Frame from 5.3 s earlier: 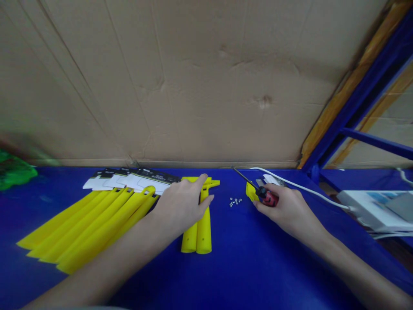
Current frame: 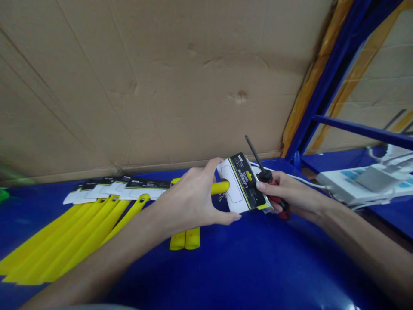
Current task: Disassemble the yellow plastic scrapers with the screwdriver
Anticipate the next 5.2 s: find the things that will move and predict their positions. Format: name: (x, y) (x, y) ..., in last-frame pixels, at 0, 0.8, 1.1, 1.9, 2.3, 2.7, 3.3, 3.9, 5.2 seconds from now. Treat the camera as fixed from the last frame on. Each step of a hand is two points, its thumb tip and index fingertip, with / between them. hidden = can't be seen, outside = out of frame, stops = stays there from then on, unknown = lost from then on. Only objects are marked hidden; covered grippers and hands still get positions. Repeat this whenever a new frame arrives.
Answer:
red and black screwdriver: (266, 177) (273, 173) (291, 166) (336, 148) (329, 148) (269, 171) (258, 178) (269, 189) (269, 190)
yellow plastic scraper: (217, 187) (216, 186) (255, 166) (286, 139) (276, 139) (224, 192) (183, 208) (179, 226) (181, 227)
black and white packaging card: (241, 183) (237, 186) (221, 170) (272, 181) (274, 179) hidden hidden (264, 174) (264, 174)
scraper blade with clear guard: hidden (268, 180) (284, 170) (323, 148) (315, 148) (261, 184) (216, 164) (212, 176) (213, 174)
small yellow clamp plate: hidden (261, 182) (276, 172) (314, 146) (307, 148) (254, 186) (214, 170) (209, 180) (210, 179)
left hand: (236, 214)/(224, 162) (224, 210)/(224, 163) (217, 194)/(212, 157) (279, 194)/(269, 177) (282, 194)/(268, 167) (220, 189)/(222, 179) (213, 181)/(212, 174) (208, 195)/(201, 182) (209, 191)/(200, 180)

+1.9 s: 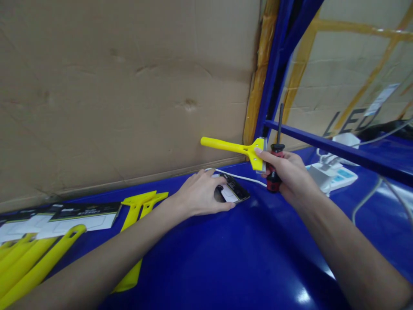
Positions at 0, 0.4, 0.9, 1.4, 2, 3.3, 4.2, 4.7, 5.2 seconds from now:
red and black screwdriver: (276, 155) (268, 157) (206, 188) (205, 193) (215, 204) (216, 204) (215, 206) (215, 200) (212, 207)
yellow plastic scraper: (236, 148) (223, 150) (157, 218) (115, 243) (108, 267) (111, 267) (117, 273) (124, 274) (121, 280)
black and white packaging card: (231, 189) (229, 189) hidden hidden (217, 187) stops
scraper blade with clear guard: (266, 155) (257, 157) (198, 204) (161, 182) (161, 194) (162, 192) (164, 195) stops
small yellow clamp plate: (259, 154) (250, 157) (191, 207) (158, 189) (158, 200) (158, 198) (160, 201) stops
left hand: (234, 204)/(228, 185) (233, 206)/(225, 176) (149, 217)/(162, 200) (149, 204)/(162, 192) (144, 222)/(154, 200) (144, 218)/(153, 198) (157, 220)/(161, 197) (159, 217)/(158, 194) (161, 221)/(157, 197)
right hand: (249, 149)/(262, 161) (241, 153)/(255, 167) (179, 211)/(205, 211) (193, 208)/(201, 186) (216, 206)/(217, 198) (217, 201)/(219, 199) (215, 195)/(222, 198) (214, 209)/(223, 197) (214, 211)/(217, 204)

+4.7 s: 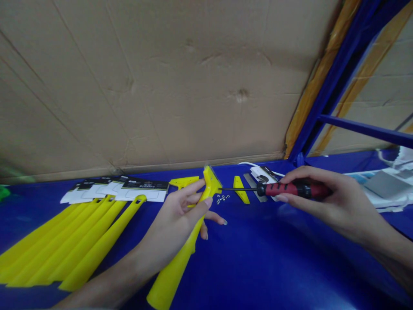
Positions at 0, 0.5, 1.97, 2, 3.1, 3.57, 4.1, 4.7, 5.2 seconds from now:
red and black screwdriver: (272, 189) (269, 196) (272, 192) (272, 192) (282, 184) (277, 182) (282, 183) stops
yellow plastic scraper: (188, 239) (187, 244) (190, 246) (190, 246) (196, 244) (191, 241) (193, 244) (195, 241) (191, 239)
small yellow clamp plate: (212, 183) (212, 184) (211, 184) (212, 184) (220, 188) (215, 182) (218, 187) stops
left hand: (221, 196)/(205, 178) (222, 200)/(204, 181) (221, 202)/(202, 183) (220, 201)/(202, 181) (228, 202)/(214, 181) (220, 198)/(210, 180) (218, 202)/(209, 186) (219, 199)/(208, 184) (216, 201)/(208, 186)
right hand: (275, 197)/(279, 188) (274, 199)/(273, 193) (285, 188)/(280, 190) (285, 190)/(279, 191) (309, 167)/(301, 163) (304, 170)/(297, 157) (304, 173)/(301, 158) (297, 176)/(300, 168) (299, 176)/(304, 168)

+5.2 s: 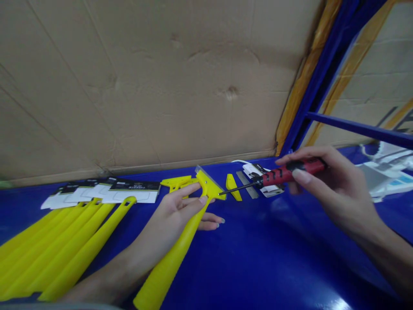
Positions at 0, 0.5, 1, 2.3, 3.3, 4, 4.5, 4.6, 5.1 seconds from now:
red and black screwdriver: (272, 177) (273, 176) (271, 179) (283, 170) (275, 179) (273, 170) (270, 171) stops
scraper blade with clear guard: (212, 179) (212, 179) (212, 178) (223, 188) (219, 184) stops
small yellow clamp plate: (209, 185) (209, 185) (209, 184) (220, 193) (216, 189) stops
left hand: (208, 199)/(201, 184) (214, 199)/(208, 179) (212, 199)/(203, 179) (216, 208)/(209, 191) (223, 208)/(214, 190) (225, 207)/(213, 192) (223, 208)/(213, 193) (223, 208)/(213, 193) (221, 205)/(211, 193)
right hand: (287, 172)/(292, 163) (289, 174)/(296, 159) (290, 175)/(297, 163) (299, 161)/(315, 152) (301, 160)/(296, 168) (298, 164)/(290, 155) (295, 161)/(290, 150) (295, 156)/(288, 154) (296, 156)/(291, 151)

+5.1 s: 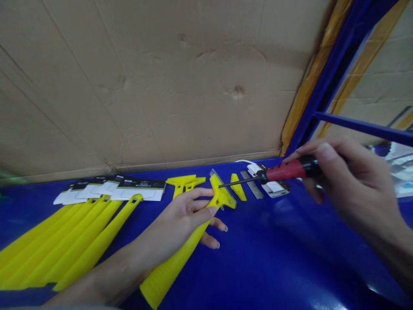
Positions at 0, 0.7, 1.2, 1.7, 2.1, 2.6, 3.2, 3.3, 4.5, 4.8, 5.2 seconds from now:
red and black screwdriver: (277, 173) (279, 173) (281, 174) (280, 173) (277, 178) (276, 174) (291, 169) (294, 168) (277, 174) (279, 186) (276, 185)
yellow plastic scraper: (190, 242) (190, 243) (192, 247) (192, 247) (192, 247) (192, 246) (189, 242) (188, 240) (212, 197) stops
scraper blade with clear guard: (225, 186) (226, 188) (230, 193) (231, 195) (230, 197) (230, 196) (230, 187) (229, 185) (230, 195) stops
small yellow clamp plate: (222, 191) (222, 193) (226, 198) (227, 200) (226, 201) (227, 200) (225, 192) (225, 190) (226, 196) (225, 195) (223, 194)
left hand: (227, 205)/(215, 193) (228, 206)/(215, 194) (230, 211)/(220, 199) (225, 211)/(217, 201) (224, 212)/(219, 203) (224, 209)/(219, 201) (222, 205)/(215, 193) (220, 204)/(215, 192) (183, 220)/(222, 201) (183, 219)/(219, 200) (187, 214)/(219, 198)
right hand: (305, 157)/(299, 152) (299, 166)/(303, 154) (295, 171)/(309, 145) (294, 168)/(304, 150) (295, 163)/(303, 154) (291, 165)/(301, 155) (307, 153)/(321, 142) (308, 153)/(323, 142) (290, 163)/(301, 164) (286, 170)/(299, 168) (286, 168)/(295, 170)

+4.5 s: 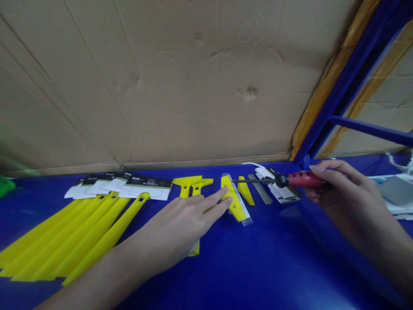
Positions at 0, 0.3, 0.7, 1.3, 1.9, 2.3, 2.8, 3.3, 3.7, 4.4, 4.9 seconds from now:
red and black screwdriver: (292, 180) (292, 192) (290, 191) (265, 180) (280, 180) (277, 178) (267, 183) (263, 182) (261, 188) (257, 189) (225, 206)
yellow plastic scraper: (221, 200) (220, 200) (220, 200) (217, 196) (222, 196) (238, 185) (240, 186) (227, 187) (214, 188) (172, 215) (168, 224)
scraper blade with clear guard: (239, 198) (238, 197) (236, 196) (238, 192) (257, 190) (271, 192) (254, 183) stops
small yellow clamp plate: (233, 199) (232, 197) (230, 196) (231, 192) (230, 195) (242, 186) stops
left hand: (191, 221)/(230, 204) (191, 220)/(228, 203) (195, 215)/(227, 201) (195, 207)/(227, 198) (186, 209)/(229, 202) (214, 191)/(244, 190) (220, 189)/(247, 191) unknown
right hand: (308, 169)/(318, 171) (303, 176)/(316, 175) (302, 173)/(311, 177) (242, 190)/(249, 187) (254, 187)/(261, 187) (271, 187)/(273, 192) (265, 188)/(265, 193) (265, 188)/(261, 191) (260, 193)/(259, 198) (243, 196)/(244, 195) (210, 212)/(217, 195)

